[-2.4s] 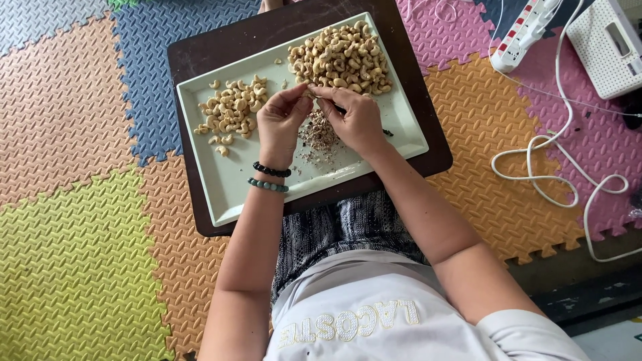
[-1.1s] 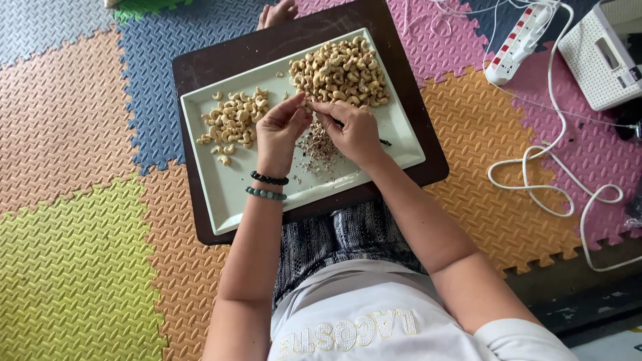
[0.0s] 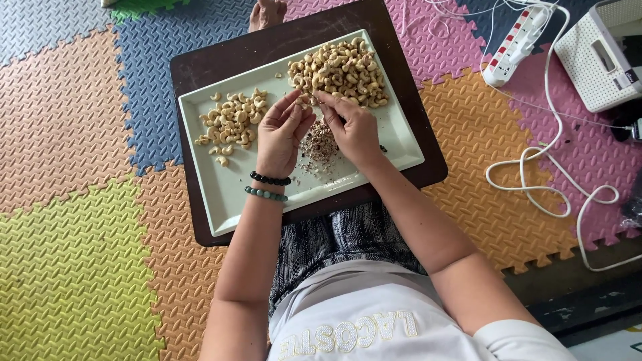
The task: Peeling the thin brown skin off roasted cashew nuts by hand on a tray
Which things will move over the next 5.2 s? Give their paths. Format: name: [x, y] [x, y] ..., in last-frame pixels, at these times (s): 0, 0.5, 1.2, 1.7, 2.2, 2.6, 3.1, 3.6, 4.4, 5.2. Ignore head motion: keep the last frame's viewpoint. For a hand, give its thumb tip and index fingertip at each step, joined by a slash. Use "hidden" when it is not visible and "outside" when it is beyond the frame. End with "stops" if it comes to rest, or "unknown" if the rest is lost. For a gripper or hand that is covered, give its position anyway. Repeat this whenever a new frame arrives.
left hand: [296, 105]/[296, 93] [303, 110]/[298, 90] [295, 105]/[298, 98] [297, 106]/[303, 100] [293, 108]/[299, 98] [300, 109]/[303, 98] [302, 109]/[302, 96] stops
right hand: [324, 106]/[315, 97] [316, 112]/[312, 108] [313, 117]/[306, 104] [317, 114]/[309, 104] [313, 115]/[308, 101] [320, 117]/[310, 107] [315, 108]/[310, 99] [309, 114]/[308, 100] [323, 111]/[312, 102] [316, 112]/[312, 100]

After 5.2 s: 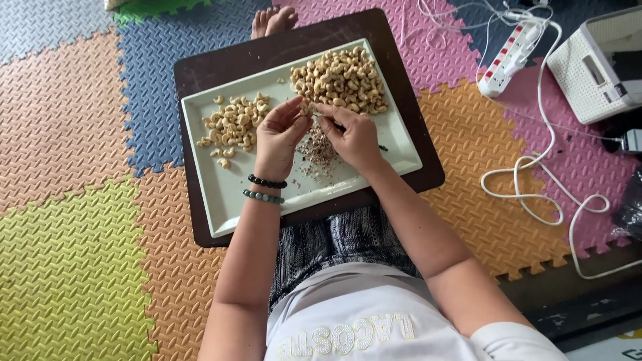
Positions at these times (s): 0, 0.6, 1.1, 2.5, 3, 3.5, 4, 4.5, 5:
small black-handled knife: [340, 127] [339, 125] [344, 128] [341, 125] [339, 126] [341, 128] [344, 123] [348, 110] [343, 128]
cashew nut: [306, 107] [310, 110] [309, 109] [309, 108] [309, 113] [310, 112] [307, 110] [266, 109] [225, 107]
left hand: [305, 118]/[298, 98] [312, 119]/[305, 106] [312, 118]/[305, 105] [307, 119]/[302, 101] [310, 121]/[299, 101] [311, 119]/[303, 105] [297, 109]/[305, 106] [233, 105]/[237, 100] [306, 121]/[310, 110]
right hand: [317, 118]/[314, 106] [313, 121]/[312, 107] [322, 120]/[314, 111] [321, 115]/[317, 106] [316, 121]/[312, 108] [320, 120]/[312, 109] [328, 108]/[322, 98] [340, 105]/[339, 81] [325, 127]/[323, 95]

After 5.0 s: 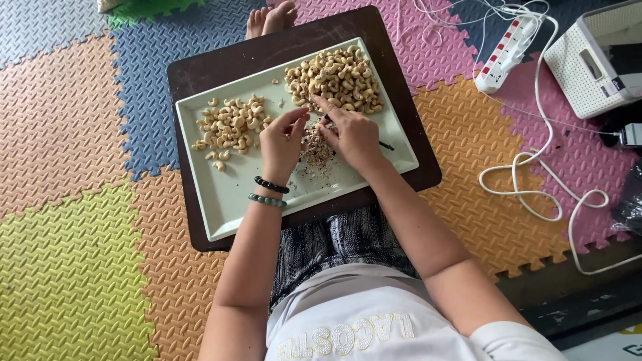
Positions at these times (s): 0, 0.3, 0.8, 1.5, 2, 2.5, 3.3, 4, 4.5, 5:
cashew nut: [219, 107] [194, 106] stops
left hand: [302, 120]/[306, 109] [309, 120]/[310, 106] [297, 112]/[301, 107] [302, 114]/[304, 107] [301, 114]/[305, 108] [301, 114]/[304, 109] [307, 116]/[303, 102] [304, 119]/[306, 115] [260, 101]/[256, 97] [302, 116]/[305, 103]
right hand: [321, 125]/[318, 93] [317, 118]/[330, 77] [317, 120]/[311, 109] [317, 117]/[311, 112] [319, 117]/[314, 115] [319, 117]/[312, 113] [318, 120]/[312, 106] [320, 118]/[312, 109] [331, 105]/[331, 85] [318, 111]/[317, 85]

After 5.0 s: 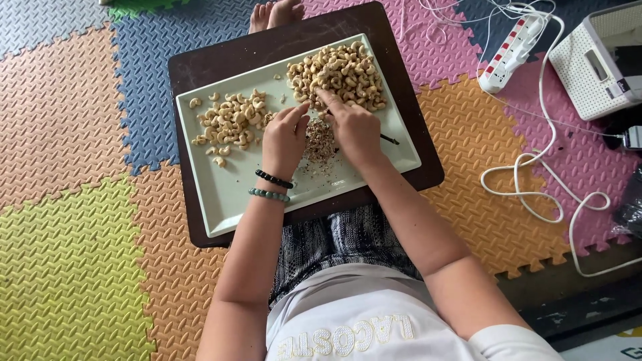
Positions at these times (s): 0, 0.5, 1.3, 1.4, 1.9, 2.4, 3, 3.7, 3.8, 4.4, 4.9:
small black-handled knife: [343, 122] [346, 119] [342, 127] [342, 128] [339, 125] [338, 128] [341, 127] [357, 114] [364, 99] [343, 110] [341, 119]
left hand: [306, 115]/[309, 102] [301, 111]/[302, 100] [300, 109]/[301, 100] [300, 109]/[301, 100] [300, 109]/[301, 100] [299, 110]/[302, 101] [300, 114]/[305, 107] [311, 114]/[301, 94] [304, 111]/[298, 96] [306, 110]/[306, 95] [296, 107]/[300, 99]
right hand: [322, 110]/[321, 84] [331, 106]/[325, 89] [320, 120]/[314, 116] [322, 121]/[313, 117] [321, 112]/[311, 106] [316, 124]/[310, 107] [320, 118]/[311, 106] [346, 96]/[347, 69] [359, 89]/[369, 58] [324, 105]/[331, 71] [323, 113]/[316, 100]

